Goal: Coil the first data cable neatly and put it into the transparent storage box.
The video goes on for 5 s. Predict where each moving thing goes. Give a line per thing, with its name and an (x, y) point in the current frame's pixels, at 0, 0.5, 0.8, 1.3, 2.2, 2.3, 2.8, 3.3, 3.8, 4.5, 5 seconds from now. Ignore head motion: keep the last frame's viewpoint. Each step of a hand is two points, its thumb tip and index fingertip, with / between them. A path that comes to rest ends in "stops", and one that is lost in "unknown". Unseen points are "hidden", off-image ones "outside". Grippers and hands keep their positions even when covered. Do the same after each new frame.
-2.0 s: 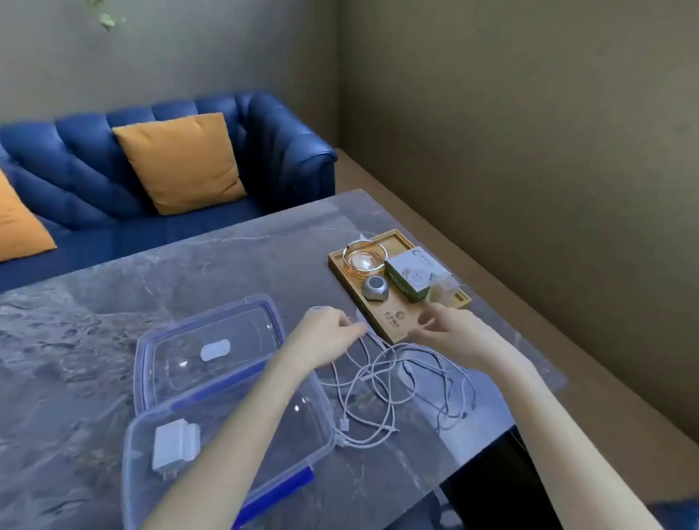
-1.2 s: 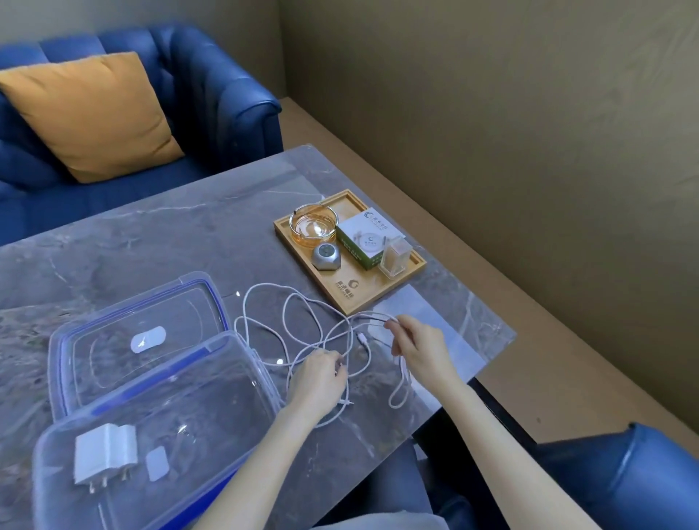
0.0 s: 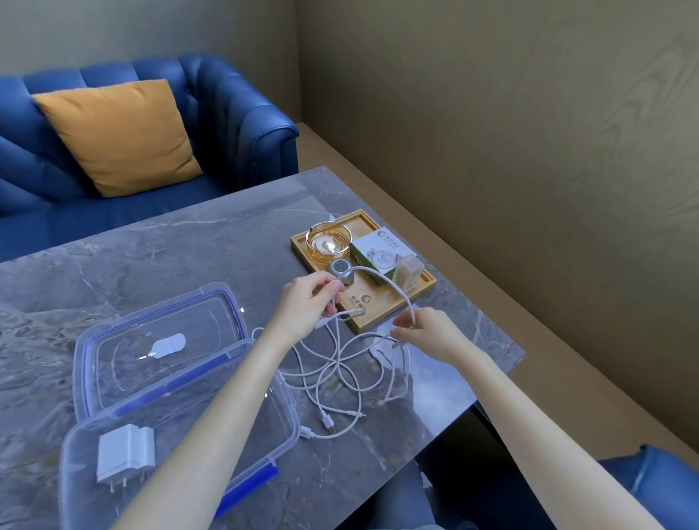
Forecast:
white data cable: (388, 281) (366, 249) (370, 241) (369, 219) (312, 271) (304, 281) (258, 309) (208, 295) (206, 352) (221, 314) (209, 332)
left hand: (335, 280)/(343, 291) (319, 250)/(327, 268) (321, 262)/(328, 277) (316, 231)/(325, 237) (289, 302)/(294, 300) (290, 318)/(295, 316) (209, 301)/(231, 302) (215, 304)/(241, 316) (187, 259)/(211, 246) (213, 317)/(252, 352) (160, 270)/(182, 266)
right hand: (391, 330)/(396, 329) (372, 283)/(365, 300) (389, 253)/(378, 279) (386, 239)/(378, 273) (328, 281)/(330, 289) (316, 290)/(322, 297) (232, 275)/(225, 282) (237, 259)/(237, 276) (217, 376)/(200, 383) (220, 311)/(247, 300) (214, 336)/(213, 353)

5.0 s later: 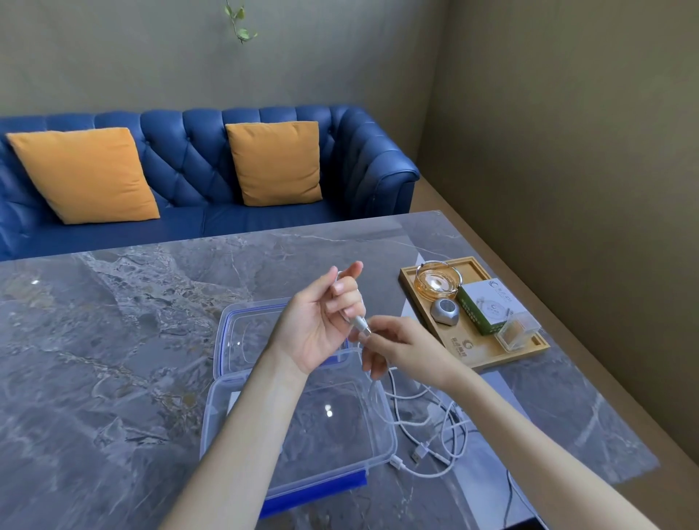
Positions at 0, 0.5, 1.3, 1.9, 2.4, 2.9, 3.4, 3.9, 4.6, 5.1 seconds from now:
white data cable: (362, 328) (355, 345) (341, 315) (357, 352) (391, 354) (357, 328) (346, 342) (350, 340) (349, 327) (351, 311)
left hand: (342, 268)/(365, 268) (336, 277)/(352, 285) (304, 258)/(308, 258) (347, 290)/(359, 308) (369, 321)/(359, 354) (336, 323)/(325, 347) (331, 325)/(327, 351) (355, 346)/(343, 382) (332, 307)/(335, 324) (317, 294)/(327, 312)
right hand: (358, 333)/(354, 347) (365, 370)/(382, 389) (361, 339)/(363, 355) (361, 366)/(354, 362) (370, 340)/(362, 375) (385, 323)/(367, 321) (370, 334)/(365, 359) (385, 272)/(384, 293) (356, 320)/(341, 282) (365, 287)/(332, 319)

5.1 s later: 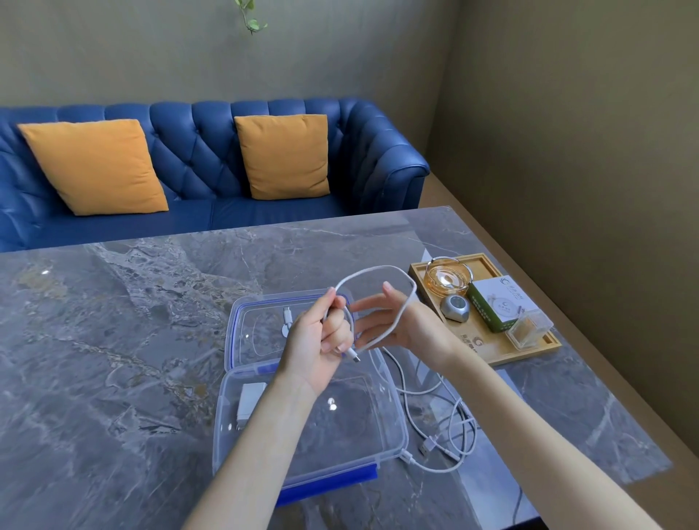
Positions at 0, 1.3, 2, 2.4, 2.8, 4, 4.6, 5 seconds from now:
white data cable: (366, 306) (363, 298) (331, 336) (346, 325) (356, 330) (339, 359) (355, 383) (365, 348)
left hand: (332, 288)/(343, 306) (349, 279)/(360, 295) (323, 280)/(341, 294) (352, 307)/(361, 352) (365, 310)/(369, 342) (341, 308)/(367, 359) (336, 315)/(347, 366) (354, 342)/(355, 349)
right hand: (380, 283)/(347, 313) (398, 284)/(387, 301) (335, 355)/(320, 352) (371, 301)/(348, 299) (361, 282)/(381, 312) (340, 344)/(341, 343) (340, 345)/(370, 363) (370, 312)/(389, 353)

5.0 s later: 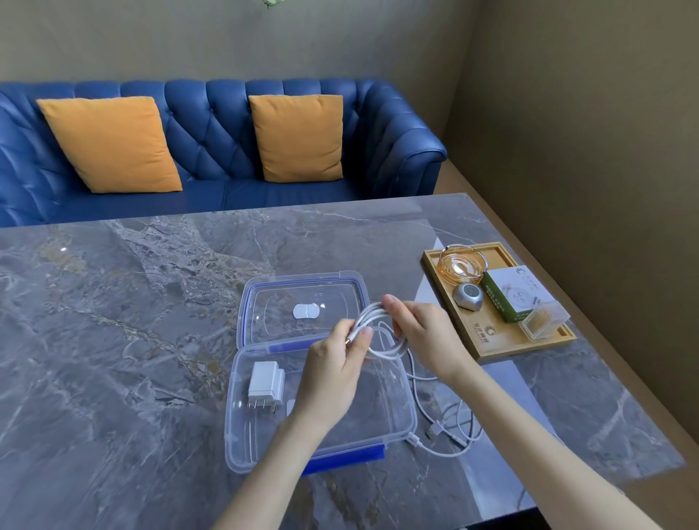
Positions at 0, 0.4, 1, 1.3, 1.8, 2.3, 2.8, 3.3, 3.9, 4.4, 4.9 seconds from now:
white data cable: (378, 330) (370, 331) (388, 347) (367, 340) (358, 330) (367, 331) (367, 347) (333, 389) (322, 382) (313, 381) (312, 376)
left hand: (367, 324)/(368, 331) (345, 310)/(356, 329) (372, 312)/(386, 331) (347, 308)/(363, 324) (339, 310)/(355, 333) (346, 312)/(361, 327) (340, 315)/(350, 328) (337, 346)/(329, 368) (309, 367)/(314, 368) (293, 366)/(292, 368) (284, 366)/(287, 364)
right hand: (384, 295)/(403, 336) (378, 300)/(386, 342) (378, 263)/(373, 285) (364, 318)/(352, 327) (373, 324)/(376, 335) (371, 318)/(356, 315) (382, 309)/(402, 353) (346, 369)/(392, 400) (334, 379)/(339, 372) (322, 377)/(327, 375) (322, 365)/(325, 364)

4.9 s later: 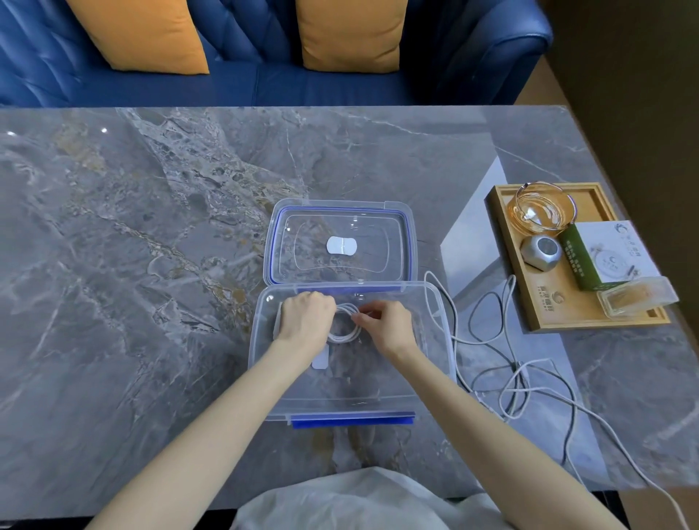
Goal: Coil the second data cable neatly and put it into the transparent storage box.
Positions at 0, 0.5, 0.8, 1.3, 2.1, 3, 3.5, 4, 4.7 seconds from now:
white data cable: (524, 388) (524, 388) (524, 388) (524, 388) (547, 372) (458, 301) (455, 274) (471, 272) (469, 263)
left hand: (313, 309)/(317, 305) (335, 306)/(337, 298) (428, 288)/(423, 282) (520, 391)/(523, 360) (532, 369)/(537, 370) (424, 273)/(436, 290) (397, 244)/(422, 241) (445, 257)/(469, 267) (466, 231)/(476, 270)
right hand: (356, 314)/(358, 311) (373, 322)/(369, 310) (447, 325)/(439, 304) (578, 440)/(574, 394) (581, 401)/(575, 392) (489, 306)/(484, 306) (493, 312)/(480, 309) (499, 290)/(489, 281) (470, 248)/(465, 274)

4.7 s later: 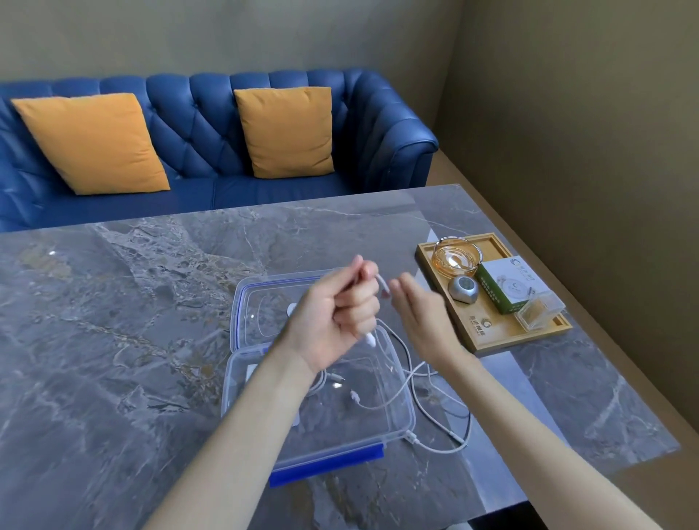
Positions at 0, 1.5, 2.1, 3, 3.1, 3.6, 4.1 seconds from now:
white data cable: (382, 286) (373, 318) (349, 320) (359, 312) (354, 311) (333, 329) (349, 308)
left hand: (366, 259)/(373, 278) (382, 312)/(408, 344) (325, 239)/(352, 244) (356, 278)/(373, 299) (341, 265)/(362, 279) (287, 255)/(316, 255) (354, 313)/(361, 345)
right hand: (389, 282)/(391, 302) (375, 309)/(378, 301) (353, 330)/(333, 341) (355, 300)/(361, 318) (349, 311)/(349, 329) (341, 341)/(339, 357) (365, 280)/(376, 322)

